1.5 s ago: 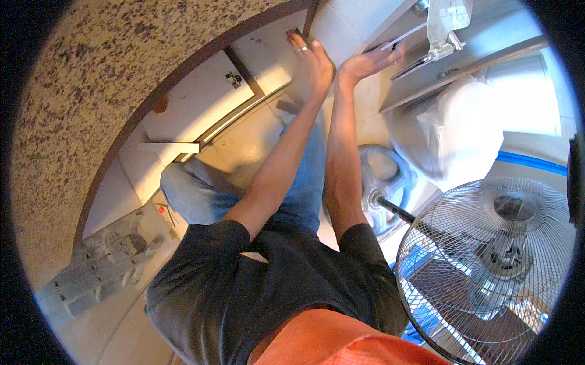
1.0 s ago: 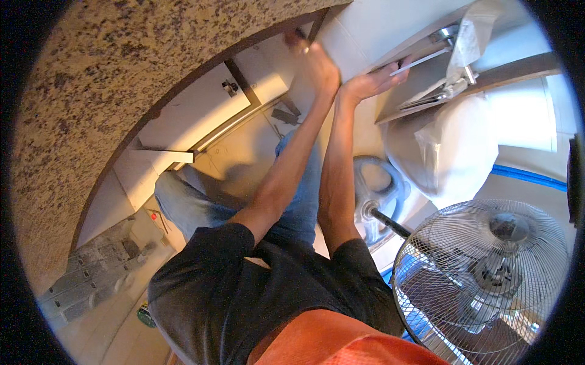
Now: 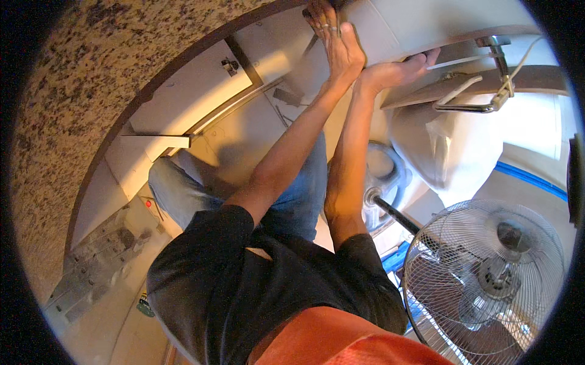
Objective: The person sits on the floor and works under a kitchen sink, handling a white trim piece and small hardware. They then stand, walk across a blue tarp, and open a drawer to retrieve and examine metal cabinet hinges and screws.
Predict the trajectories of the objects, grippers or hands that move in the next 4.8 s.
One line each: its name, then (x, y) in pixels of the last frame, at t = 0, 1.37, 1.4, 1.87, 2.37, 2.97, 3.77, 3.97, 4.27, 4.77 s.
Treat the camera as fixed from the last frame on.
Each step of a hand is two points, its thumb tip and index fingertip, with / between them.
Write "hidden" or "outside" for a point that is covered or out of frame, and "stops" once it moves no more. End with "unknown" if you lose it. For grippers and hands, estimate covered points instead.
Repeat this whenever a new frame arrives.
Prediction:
dark sandpaper piece: (312, 12) hidden hidden (308, 18) (305, 28) (244, 144) (225, 147) (212, 160) (176, 192) (181, 182)
left hand: (345, 34)/(324, 14) (319, 50)/(301, 38) (316, 51)/(299, 41) (330, 47)/(315, 31) (331, 36)/(315, 21) (236, 135)/(239, 136) (223, 155)/(223, 148) (208, 166)/(207, 163) (183, 190)/(182, 185) (180, 189)/(179, 182)
right hand: (427, 61)/(431, 49) (425, 60)/(435, 49) (427, 63)/(435, 49) (416, 55)/(430, 49) (416, 59)/(430, 49) (344, 81)/(355, 65) (297, 82)/(295, 70) (224, 104)/(219, 93) (171, 134)/(168, 124) (169, 132)/(163, 119)

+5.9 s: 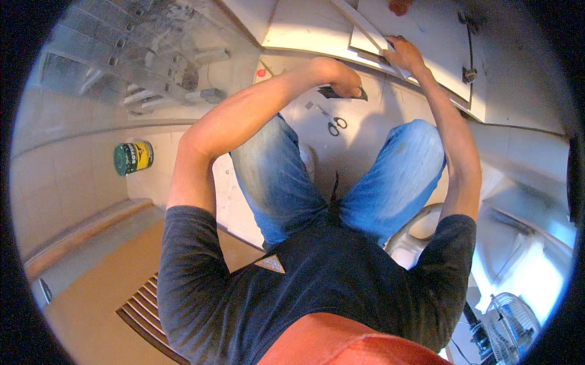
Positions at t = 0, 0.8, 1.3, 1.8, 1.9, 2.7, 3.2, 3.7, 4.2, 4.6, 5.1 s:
dark sandpaper piece: (343, 93) hidden hidden hidden hidden hidden (358, 128) (352, 130) stops
left hand: (358, 96)/(347, 93) (344, 134)/(346, 126) (353, 135)/(357, 130) (355, 139)/(359, 132) (354, 140)/(359, 132) (349, 131)/(349, 129) (345, 128)/(344, 126) (338, 130)/(335, 126) stops
right hand: (381, 51)/(387, 37) (284, 32)/(278, 22) (286, 36)/(275, 33) (303, 57)/(300, 47) (309, 51)/(308, 41) (315, 50)/(305, 38) (304, 45)/(299, 38) stops

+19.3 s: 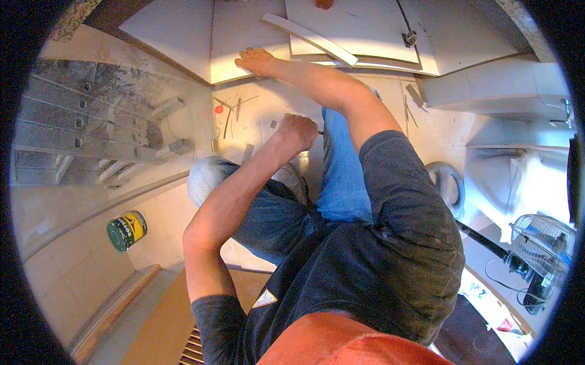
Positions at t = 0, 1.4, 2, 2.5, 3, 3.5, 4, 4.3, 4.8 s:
right hand: (256, 71)/(241, 62) (252, 70)/(241, 64) (244, 67)/(240, 64) (255, 71)/(240, 62) (257, 71)/(241, 63) (257, 72)/(241, 62) (256, 71)/(241, 63) (245, 66)/(240, 62) (246, 66)/(240, 62)

